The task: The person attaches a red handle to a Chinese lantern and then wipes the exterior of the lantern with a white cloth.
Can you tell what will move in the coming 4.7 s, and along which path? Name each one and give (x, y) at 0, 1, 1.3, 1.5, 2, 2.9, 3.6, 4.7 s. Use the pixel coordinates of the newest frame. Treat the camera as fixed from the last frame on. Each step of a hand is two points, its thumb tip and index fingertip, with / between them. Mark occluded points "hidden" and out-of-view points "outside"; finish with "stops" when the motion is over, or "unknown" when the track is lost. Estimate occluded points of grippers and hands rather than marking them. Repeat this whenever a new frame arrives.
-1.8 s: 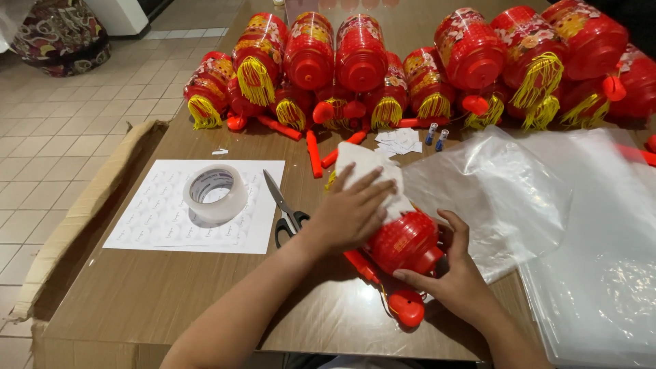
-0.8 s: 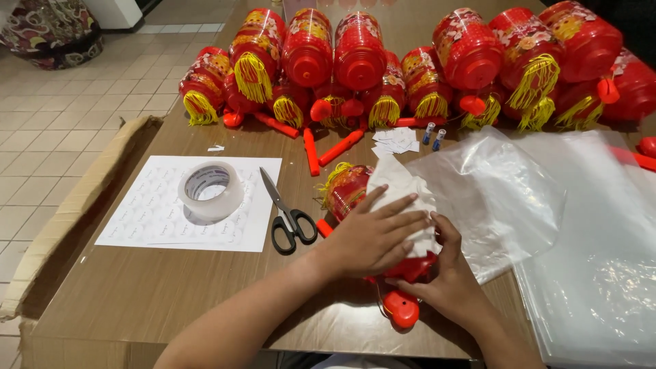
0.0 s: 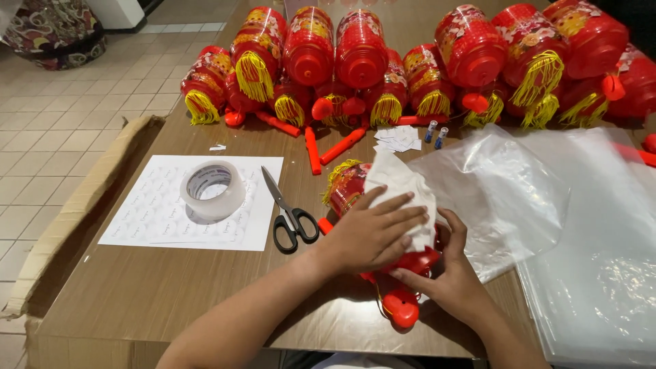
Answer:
red Chinese lantern with yellow tassel: (379, 215) (386, 222) (398, 219) (402, 219) (417, 211) (428, 194) (425, 204) (416, 204)
white wiping cloth: (401, 195) (352, 160) (349, 161) (346, 162) (339, 174) (352, 173) (328, 159) (346, 163)
left hand: (410, 242)/(429, 216) (351, 170)/(357, 158) (357, 173)/(364, 171) (360, 179)/(359, 178) (339, 158)/(359, 176) (358, 189)/(361, 155) (308, 147)/(323, 150) (350, 175)/(356, 168)
right hand: (398, 276)/(437, 210) (399, 279)/(423, 216) (399, 267)/(433, 203) (404, 261)/(439, 204) (483, 225)/(446, 209) (443, 245)/(485, 195) (490, 238)/(460, 204) (447, 246)/(475, 198)

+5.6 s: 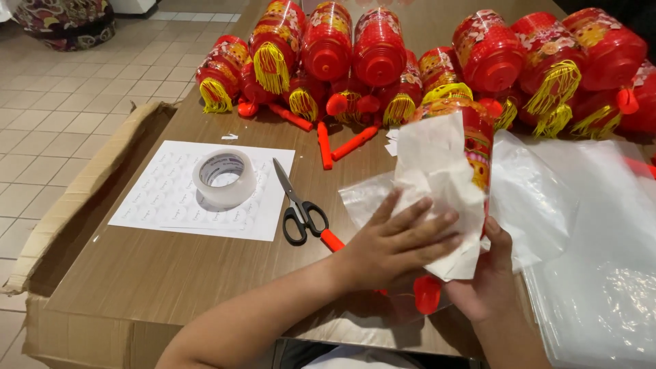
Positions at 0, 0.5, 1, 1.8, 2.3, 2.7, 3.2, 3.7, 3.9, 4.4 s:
red Chinese lantern with yellow tassel: (466, 154) (494, 171) (482, 190) (462, 195) (473, 193) (473, 191) (479, 193) (471, 195) (480, 198) (479, 212)
white wiping cloth: (441, 195) (403, 217) (392, 191) (410, 238) (386, 197) (429, 234) (396, 211) (374, 198) (409, 195) (371, 219)
left hand: (426, 246)/(450, 232) (409, 220)/(426, 214) (418, 237)/(403, 195) (415, 235)/(405, 226) (381, 189)/(377, 178) (408, 241)/(428, 222) (392, 228)/(401, 209) (381, 219)/(390, 203) (421, 247)/(421, 192) (379, 179)/(398, 196)
right hand: (489, 221)/(447, 195) (471, 234)/(453, 199) (500, 231)/(467, 190) (497, 212)/(448, 203) (512, 214)/(454, 196) (513, 212)/(451, 193) (515, 215)/(457, 192) (492, 223)/(463, 190) (488, 228)/(460, 201) (441, 247)/(462, 210)

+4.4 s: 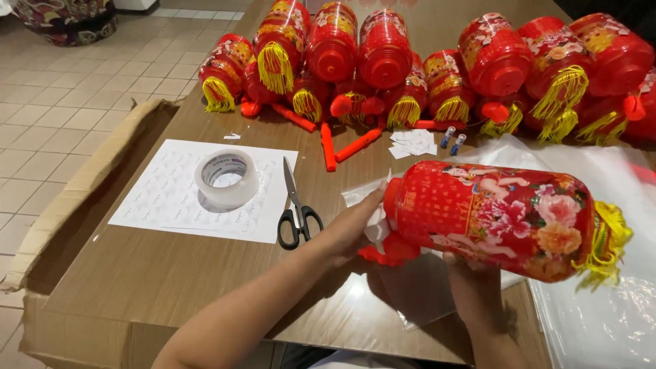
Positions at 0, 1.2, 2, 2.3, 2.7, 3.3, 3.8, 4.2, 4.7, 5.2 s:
red Chinese lantern with yellow tassel: (490, 219) (487, 227) (482, 212) (464, 212) (454, 188) stops
white wiping cloth: (377, 223) (397, 262) (363, 189) (362, 182) (344, 170) (402, 193) (384, 181) (399, 196) (367, 195) (384, 204)
left hand: (385, 183)/(404, 200) (379, 177)/(407, 212) (358, 182)/(358, 206) (355, 181)/(359, 197) (330, 163)/(346, 175) (394, 246)/(427, 216) (411, 244)/(415, 199) (394, 240)/(420, 215) (376, 216)/(374, 190) (388, 205)/(414, 219)
right hand: (449, 253)/(468, 215) (438, 262)/(464, 220) (515, 223)/(480, 209) (518, 223)/(509, 221) (396, 274)/(397, 250) (414, 211)/(402, 197) (442, 201)/(408, 207) (457, 202)/(419, 188) (424, 214)/(427, 195) (406, 221)/(402, 194)

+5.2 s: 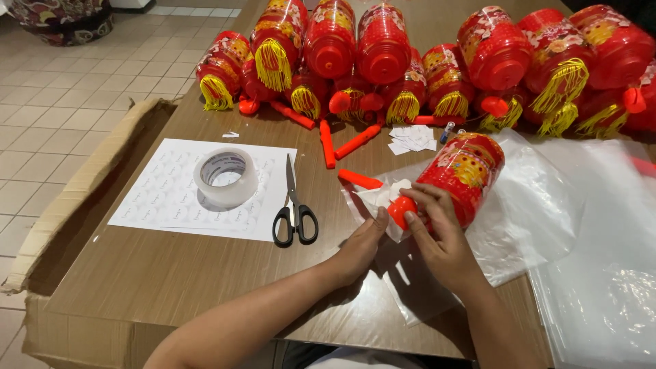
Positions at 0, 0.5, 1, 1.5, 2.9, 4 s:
white wiping cloth: (384, 200) (387, 200) (385, 207) (393, 204) (328, 155) (377, 207)
red lantern handle stick: (363, 180) (363, 180) (363, 180) (363, 180) (397, 209) (410, 213)
left hand: (389, 201)/(415, 215) (403, 209)/(390, 229) (401, 221)/(379, 242) (394, 229)/(396, 223) (312, 150)/(325, 146) (386, 213)/(362, 213)
right hand: (407, 217)/(403, 190) (398, 232)/(400, 192) (409, 224)/(423, 192) (393, 237)/(418, 185) (434, 251)/(431, 230) (428, 223)/(426, 203)

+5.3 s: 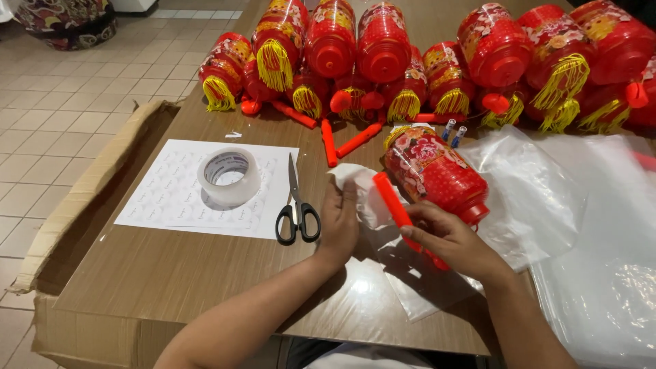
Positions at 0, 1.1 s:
white wiping cloth: (364, 193) (382, 199)
red lantern handle stick: (395, 208) (471, 197)
left hand: (353, 189)/(363, 183) (373, 190)/(371, 195)
right hand: (403, 235)/(392, 217) (451, 212)/(447, 200)

